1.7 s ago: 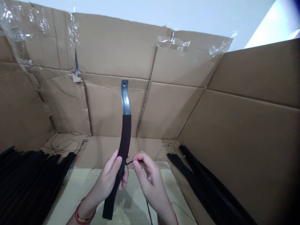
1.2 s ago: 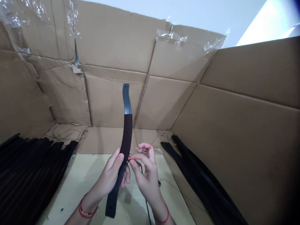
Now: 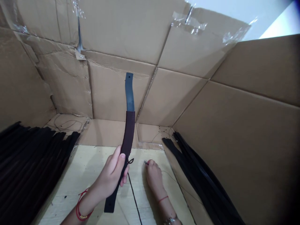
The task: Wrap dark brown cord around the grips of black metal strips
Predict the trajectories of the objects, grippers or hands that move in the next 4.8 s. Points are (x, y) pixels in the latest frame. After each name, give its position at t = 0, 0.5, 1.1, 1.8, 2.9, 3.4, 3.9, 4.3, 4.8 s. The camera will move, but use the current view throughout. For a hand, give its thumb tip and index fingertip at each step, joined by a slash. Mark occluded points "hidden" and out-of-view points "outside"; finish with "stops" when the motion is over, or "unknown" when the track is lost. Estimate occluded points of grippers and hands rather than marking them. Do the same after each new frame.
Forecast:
black metal strip with brown wrapped grip: (127, 141) (125, 140) (129, 143) (137, 150) stops
black thread snips: (147, 164) (135, 180) (135, 177) (140, 176) (140, 178) (140, 178) stops
left hand: (127, 152)/(129, 156) (124, 152)/(127, 151) (126, 160)/(126, 151) (132, 165)/(135, 160) (131, 166)/(133, 160) (132, 165)/(135, 162) (131, 166)/(132, 159) (133, 166)/(134, 161) (131, 168)/(132, 160)
right hand: (149, 165)/(147, 166) (133, 181)/(131, 179) (131, 176)/(130, 170) (135, 175)/(132, 181) (136, 177)/(133, 187) (136, 178)/(133, 188) (135, 178)/(133, 190) (136, 179)/(133, 191) (136, 180)/(133, 193)

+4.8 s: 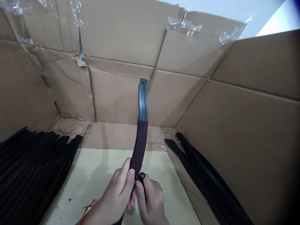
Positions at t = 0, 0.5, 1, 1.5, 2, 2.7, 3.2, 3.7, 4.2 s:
black metal strip with brown wrapped grip: (140, 152) (140, 152) (141, 153) (135, 148) (132, 149) (123, 142) (123, 146) (124, 145) (107, 134)
bare black metal strip: hidden hidden hidden hidden hidden (196, 173) (148, 161) (136, 167) (136, 169)
black thread snips: (141, 180) (142, 180) (142, 179) (148, 170) (153, 181) stops
dark brown cord: hidden hidden hidden (138, 203) (142, 204) (137, 196) (137, 200) (140, 207) (130, 179)
left hand: (133, 168)/(134, 161) (133, 168)/(135, 162) (135, 168)/(137, 164) (131, 162)/(134, 159) (132, 155)/(134, 156) (125, 146)/(127, 149) (125, 149)/(127, 152) (125, 149)/(127, 152) (109, 138)/(111, 141)
right hand: (138, 180)/(135, 193) (138, 179)/(135, 188) (139, 181)/(136, 192) (147, 170)/(147, 169) (168, 167)/(170, 164) (180, 157)/(181, 158) (152, 140)/(150, 144) (136, 145)/(139, 143) (134, 148)/(134, 145)

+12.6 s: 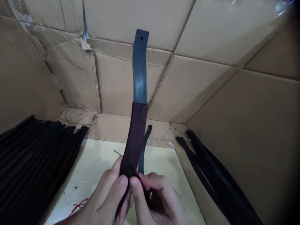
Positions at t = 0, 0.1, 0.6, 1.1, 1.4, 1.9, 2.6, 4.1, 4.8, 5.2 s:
black metal strip with brown wrapped grip: (135, 142) (132, 138) (129, 135) (138, 137) (138, 138) (138, 136) (125, 128) (134, 134) (139, 138) (141, 142)
black thread snips: (142, 185) (139, 181) (142, 169) (160, 175) (160, 169) (159, 178) (135, 172) (143, 176) (137, 168) (137, 170)
left hand: (122, 167)/(124, 158) (121, 163)/(125, 157) (119, 156)/(129, 155) (129, 164)/(133, 158) (124, 164)/(133, 159) (129, 160)/(136, 163) (112, 150)/(125, 147) (121, 165)/(123, 160) (123, 163)/(123, 183) (120, 167)/(118, 190)
right hand: (134, 174)/(138, 182) (132, 174)/(136, 183) (149, 164)/(145, 154) (135, 165)/(136, 162) (136, 163)/(138, 164) (134, 164)/(135, 162) (127, 167)/(135, 170) (134, 170)/(145, 184) (140, 170)/(139, 167) (140, 173)/(139, 171)

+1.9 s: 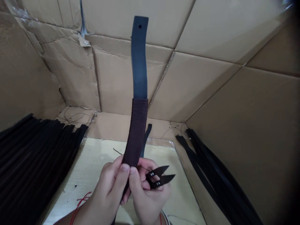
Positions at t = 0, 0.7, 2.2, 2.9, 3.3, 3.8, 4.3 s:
black metal strip with brown wrapped grip: (136, 135) (124, 127) (133, 133) (137, 137) (140, 141) (133, 137) (140, 141)
black thread snips: (157, 178) (132, 172) (141, 177) (135, 168) (135, 170) (163, 171) (151, 189)
left hand: (127, 160)/(134, 163) (109, 150)/(123, 147) (118, 165)/(121, 159) (120, 163)/(121, 183) (118, 167)/(116, 190) (112, 161)/(118, 171) (120, 163)/(112, 192)
right hand: (132, 164)/(133, 162) (125, 167)/(133, 170) (132, 170)/(143, 185) (138, 171)/(137, 168) (138, 173)/(136, 171) (152, 165)/(154, 166) (134, 166)/(133, 166)

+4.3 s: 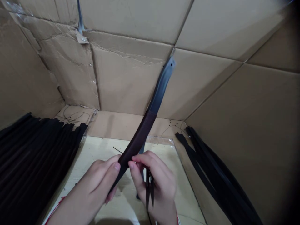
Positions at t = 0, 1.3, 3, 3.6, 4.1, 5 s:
black metal strip with brown wrapped grip: (140, 139) (144, 143) outside hidden hidden hidden
bare black metal strip: (142, 151) (142, 151) (142, 151) (142, 151) (142, 151) (131, 187)
black thread snips: (150, 186) (153, 189) (161, 148) (161, 147) hidden hidden
dark brown cord: (118, 150) (118, 150) (118, 150) (141, 192) (138, 183) (127, 192)
left hand: (119, 161)/(111, 189) (127, 165)/(120, 190) outside (115, 153)/(114, 151) (116, 149)/(114, 149) (112, 145)/(112, 146)
right hand: (133, 164)/(132, 163) (136, 167)/(133, 168) (148, 146)/(156, 137) (156, 145)/(158, 147) unknown

